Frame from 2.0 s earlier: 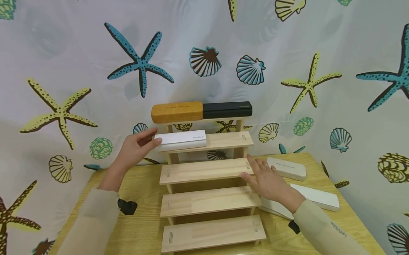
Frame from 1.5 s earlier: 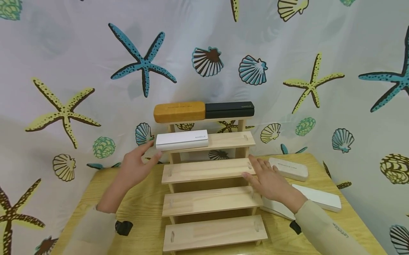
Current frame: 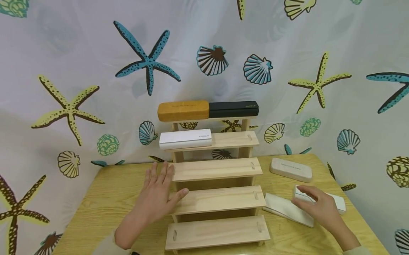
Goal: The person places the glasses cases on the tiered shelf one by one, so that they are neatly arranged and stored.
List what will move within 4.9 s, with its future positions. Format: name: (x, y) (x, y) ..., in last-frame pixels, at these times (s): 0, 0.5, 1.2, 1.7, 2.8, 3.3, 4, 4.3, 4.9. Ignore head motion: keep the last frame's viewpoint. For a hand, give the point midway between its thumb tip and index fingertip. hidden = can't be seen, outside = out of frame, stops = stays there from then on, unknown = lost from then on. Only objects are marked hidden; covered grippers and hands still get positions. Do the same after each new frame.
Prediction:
cream glasses case with curved flap: (288, 210) (288, 210) (288, 209) (289, 208) (297, 179) (289, 157) (258, 142) (251, 138) (243, 136)
right hand: (274, 185) (280, 197) (278, 203) (279, 205) (290, 176) (283, 157) (254, 141) (247, 137) (239, 135)

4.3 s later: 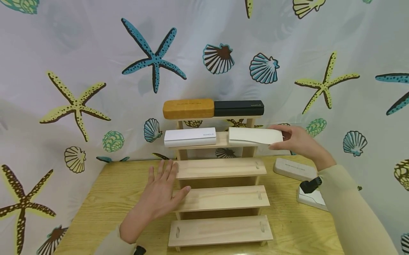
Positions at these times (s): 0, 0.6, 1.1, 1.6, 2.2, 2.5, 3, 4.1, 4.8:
cream glasses case with curved flap: (256, 137) (248, 135) (243, 135) stops
right hand: (251, 136) (243, 134) (240, 133) (239, 133) (239, 134) (239, 134) (250, 135) (300, 174) (314, 187)

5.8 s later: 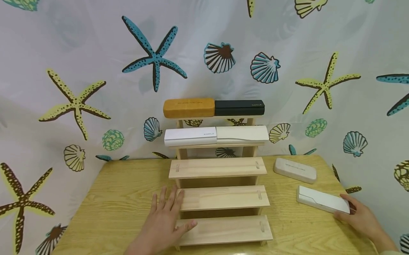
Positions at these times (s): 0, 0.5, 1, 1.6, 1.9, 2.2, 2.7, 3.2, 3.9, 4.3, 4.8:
white glasses case with angular flap: (323, 200) (323, 202) (321, 191) (299, 175) (280, 171) (262, 169) (232, 168) (213, 166) (198, 166) stops
right hand: (312, 194) (312, 198) (313, 187) (294, 172) (278, 167) (261, 165) (234, 163) (216, 161) (203, 161) stops

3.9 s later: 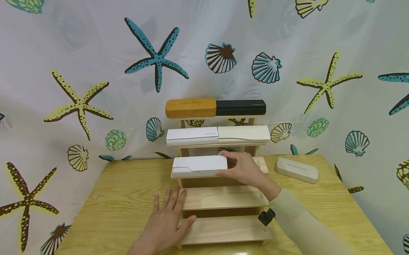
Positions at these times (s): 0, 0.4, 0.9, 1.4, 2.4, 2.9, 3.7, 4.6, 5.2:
right hand: (205, 160) (202, 160) (202, 160) (207, 158) (274, 154) (289, 160) (291, 165) (288, 166) (285, 170)

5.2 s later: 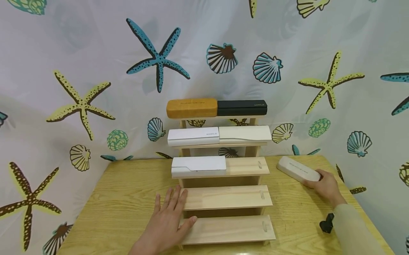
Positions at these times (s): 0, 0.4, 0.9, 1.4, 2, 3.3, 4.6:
rounded beige glasses case with lettering: (298, 170) (300, 171) (300, 166) (300, 165) (291, 164) (261, 165) (251, 164)
right hand: (286, 171) (289, 170) (290, 165) (292, 162) (286, 161) (258, 159) (249, 159)

